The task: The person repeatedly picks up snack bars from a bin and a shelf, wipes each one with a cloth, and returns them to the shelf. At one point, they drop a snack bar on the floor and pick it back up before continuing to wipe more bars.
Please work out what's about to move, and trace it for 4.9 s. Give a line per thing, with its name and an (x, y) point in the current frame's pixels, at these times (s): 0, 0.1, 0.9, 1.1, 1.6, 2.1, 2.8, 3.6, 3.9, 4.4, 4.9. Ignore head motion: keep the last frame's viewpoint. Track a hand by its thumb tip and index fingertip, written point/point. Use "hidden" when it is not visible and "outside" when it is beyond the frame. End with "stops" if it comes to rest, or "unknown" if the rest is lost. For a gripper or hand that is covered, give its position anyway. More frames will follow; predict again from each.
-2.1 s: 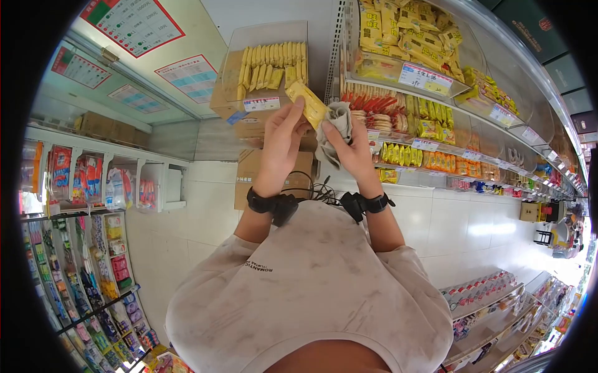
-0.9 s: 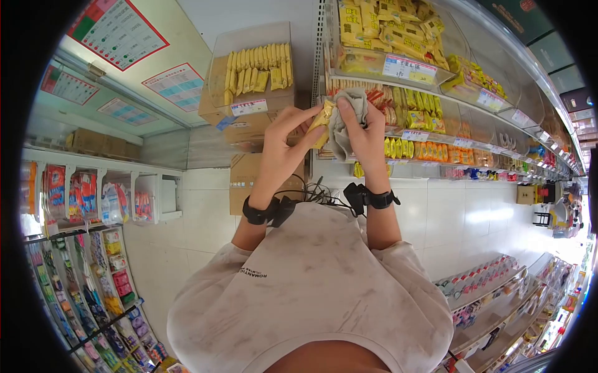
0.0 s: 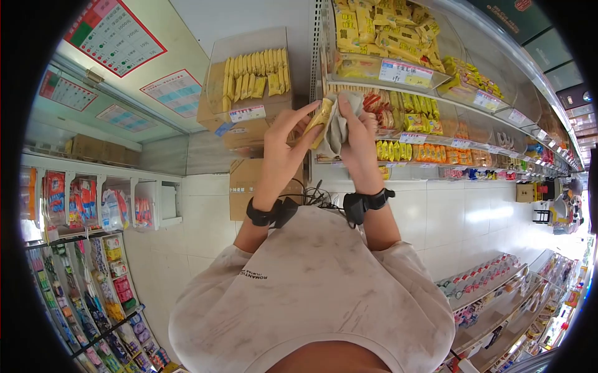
gray cleaning cloth: (339, 123) (326, 121) (323, 125) (335, 123) (319, 135) (329, 129) (325, 132) (315, 136) (324, 143) (345, 149) (368, 143)
yellow wrapped snack bar: (320, 121) (311, 110) (313, 108) (320, 109) (306, 106) (304, 123) (309, 109) (304, 106) (305, 111) (315, 116) (348, 108)
left hand: (317, 131)/(318, 106) (308, 124)/(308, 98) (308, 123)/(308, 102) (313, 130)/(310, 110) (298, 120)/(294, 104) (299, 118)/(301, 111) (306, 122)/(302, 108) (294, 110)/(306, 108) (294, 111)/(303, 112) (296, 105)/(304, 100) (338, 105)/(340, 98)
right hand: (346, 98)/(334, 98) (338, 98)/(326, 95) (328, 109)/(316, 107) (344, 102)/(334, 99) (316, 133)/(321, 117) (330, 120)/(331, 110) (325, 119)/(323, 111) (313, 130)/(315, 121) (318, 137)/(319, 132) (338, 140)/(339, 131) (364, 131)/(362, 124)

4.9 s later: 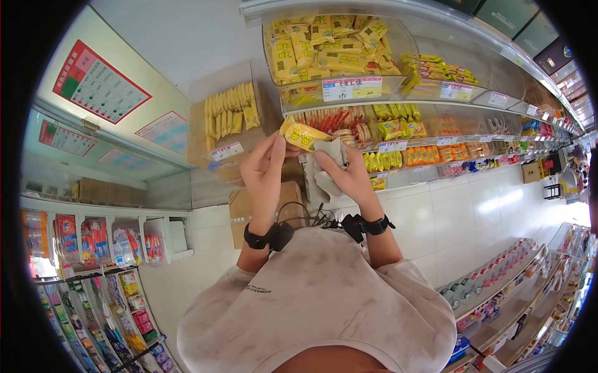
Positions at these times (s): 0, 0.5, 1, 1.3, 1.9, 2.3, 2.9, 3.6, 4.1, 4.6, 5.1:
gray cleaning cloth: (325, 168) (378, 123) (389, 66) (406, 74) (361, 72) (381, 108) (276, 164) (254, 150) (258, 159) (287, 152) (266, 171)
yellow wrapped snack bar: (304, 135) (338, 94) (354, 39) (370, 46) (323, 68) stops
yellow wrapped snack bar: (237, 122) (237, 122) (237, 122) (237, 122) (237, 122) (237, 122) (236, 119) (231, 142) (236, 153) (241, 156) (242, 157)
left hand: (281, 140)/(287, 131) (318, 108)/(312, 96) (348, 68)/(346, 55) (369, 80)/(370, 54) (258, 108)/(261, 96) (217, 130)/(217, 126) (236, 127)/(235, 124) (234, 159)/(232, 145) (233, 162)/(239, 159) (229, 153)/(242, 146) (234, 154)/(242, 156)
right hand: (317, 157)/(317, 149) (371, 110)/(376, 111) (385, 52)/(399, 57) (399, 61)/(415, 54) (356, 56)/(365, 47) (387, 109)/(397, 84) (290, 144)/(267, 147) (252, 147)/(254, 137) (252, 164)/(259, 155) (280, 150)/(283, 139) (256, 173)/(260, 163)

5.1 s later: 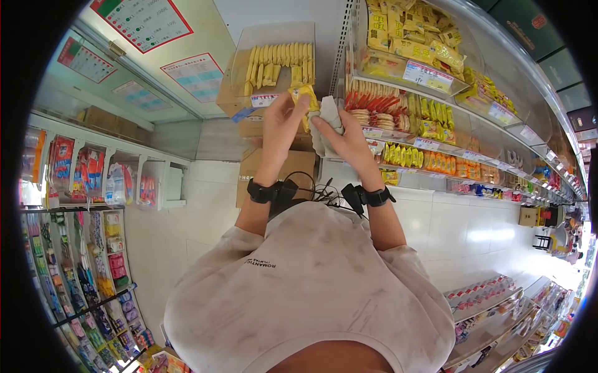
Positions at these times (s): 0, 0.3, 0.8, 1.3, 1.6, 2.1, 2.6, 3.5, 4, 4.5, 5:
gray cleaning cloth: (325, 124) (330, 128) (337, 123) (354, 115) (336, 122) (349, 127) (338, 110) (351, 111) (342, 107) (307, 108) (325, 122)
yellow wrapped snack bar: (306, 103) (302, 108) (305, 106) (305, 109) (323, 108) (339, 113) (321, 99) (339, 102) (329, 94) (317, 101) (305, 107)
left hand: (298, 97)/(303, 102) (295, 96)/(302, 98) (300, 99)/(302, 97) (300, 103)/(303, 98) (320, 117)/(317, 96) (338, 121)/(335, 101) (320, 112)/(316, 91) (334, 125)/(332, 90) (318, 118)/(319, 98) (296, 104)/(306, 102) (294, 99)/(300, 100)
right hand: (316, 122)/(319, 115) (318, 127)/(320, 120) (328, 120)/(326, 120) (359, 103)/(353, 103) (338, 104)/(330, 106) (359, 103)/(350, 102) (356, 102)/(346, 97) (364, 98)/(347, 92) (347, 92)/(342, 89) (307, 119)/(307, 91) (316, 121)/(322, 116)

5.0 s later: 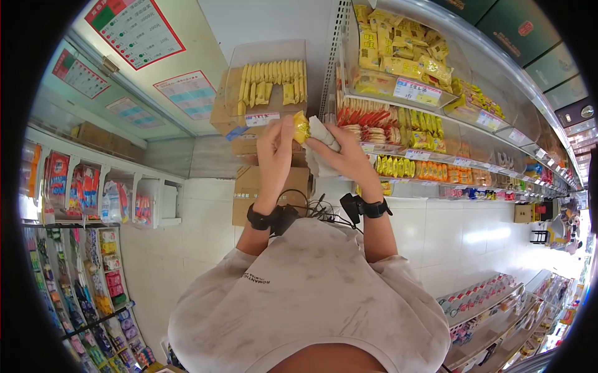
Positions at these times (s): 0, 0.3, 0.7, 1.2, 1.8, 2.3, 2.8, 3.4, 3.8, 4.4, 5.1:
gray cleaning cloth: (320, 142) (339, 141) (333, 143) (348, 135) (383, 140) (401, 162) (422, 145) (449, 78) (417, 58) (450, 125) (346, 154)
yellow wrapped snack bar: (301, 128) (320, 125) (309, 128) (311, 129) (351, 140) (374, 153) (403, 131) (424, 64) (424, 56) (424, 43) (424, 43)
left hand: (290, 121)/(296, 121) (292, 123)/(301, 119) (293, 122)/(301, 118) (309, 128)/(304, 113) (341, 151)/(344, 131) (370, 149)/(367, 132) (400, 126)/(403, 115) (421, 60)/(425, 53) (403, 82)/(405, 71) (263, 97)/(256, 87) (261, 92)/(254, 88)
right hand: (312, 142)/(317, 136) (327, 136)/(328, 130) (323, 142)/(324, 137) (359, 120)/(348, 119) (388, 131)/(385, 126) (393, 155)/(393, 150) (414, 148)/(418, 131) (443, 79)/(453, 64) (418, 56)/(421, 41) (472, 131)/(477, 103) (362, 140)/(346, 137)

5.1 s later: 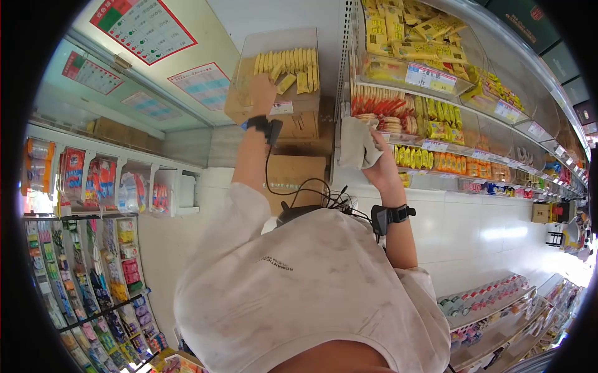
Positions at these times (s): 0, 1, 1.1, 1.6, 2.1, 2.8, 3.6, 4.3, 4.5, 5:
gray cleaning cloth: (358, 143) (316, 132) (324, 134) (336, 129) (337, 135) (351, 132) (347, 135) (350, 131) (350, 130) (356, 126)
yellow wrapped snack bar: (274, 76) (295, 106) (300, 113) (310, 107) (311, 111) (308, 114) (313, 110) (317, 111) (319, 112) (315, 108)
left hand: (274, 81)/(267, 77) (300, 110)/(302, 113) (296, 108)/(304, 110) (301, 110)/(306, 99) (306, 112)/(309, 103) (302, 110)/(306, 106) (324, 120)/(314, 101) (324, 122)/(319, 105) (324, 123)/(321, 104) (322, 119)/(311, 97)
right hand: (374, 128)/(358, 126) (319, 140)/(318, 123) (326, 138)/(326, 120) (329, 117)/(324, 122) (327, 129)/(332, 126) (343, 123)/(344, 123) (334, 133)/(336, 129) (339, 127)/(339, 125) (336, 130)/(340, 126) (360, 112)/(354, 110)

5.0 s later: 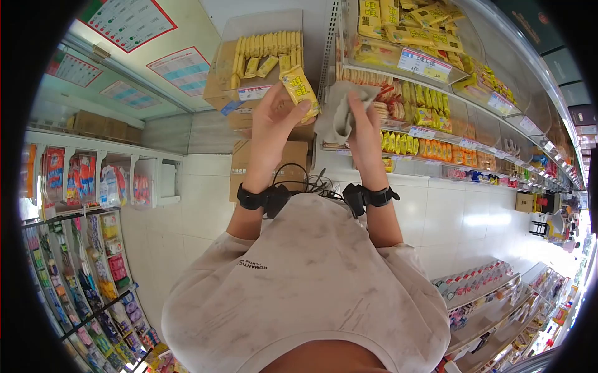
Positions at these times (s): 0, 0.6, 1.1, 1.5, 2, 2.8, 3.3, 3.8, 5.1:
gray cleaning cloth: (343, 112) (330, 124) (332, 123) (352, 111) (340, 105) (346, 107) (339, 107) (337, 111) (320, 102)
yellow wrapped snack bar: (300, 92) (308, 102) (303, 93) (303, 89) (320, 106) (327, 95) (332, 88) (324, 95) (305, 90)
left hand: (307, 104)/(296, 80) (304, 109)/(299, 90) (306, 107)/(304, 92) (304, 106)/(300, 89) (318, 120)/(325, 91) (329, 129)/(331, 103) (323, 126)/(324, 93) (320, 116)/(317, 93) (305, 101)/(307, 88)
right hand: (349, 97)/(341, 95) (320, 122)/(318, 118) (321, 119)/(319, 117) (366, 99)/(354, 97) (349, 86)/(338, 83) (355, 89)/(344, 84) (359, 88)/(333, 81) (352, 92)/(331, 81) (313, 107)/(315, 90)

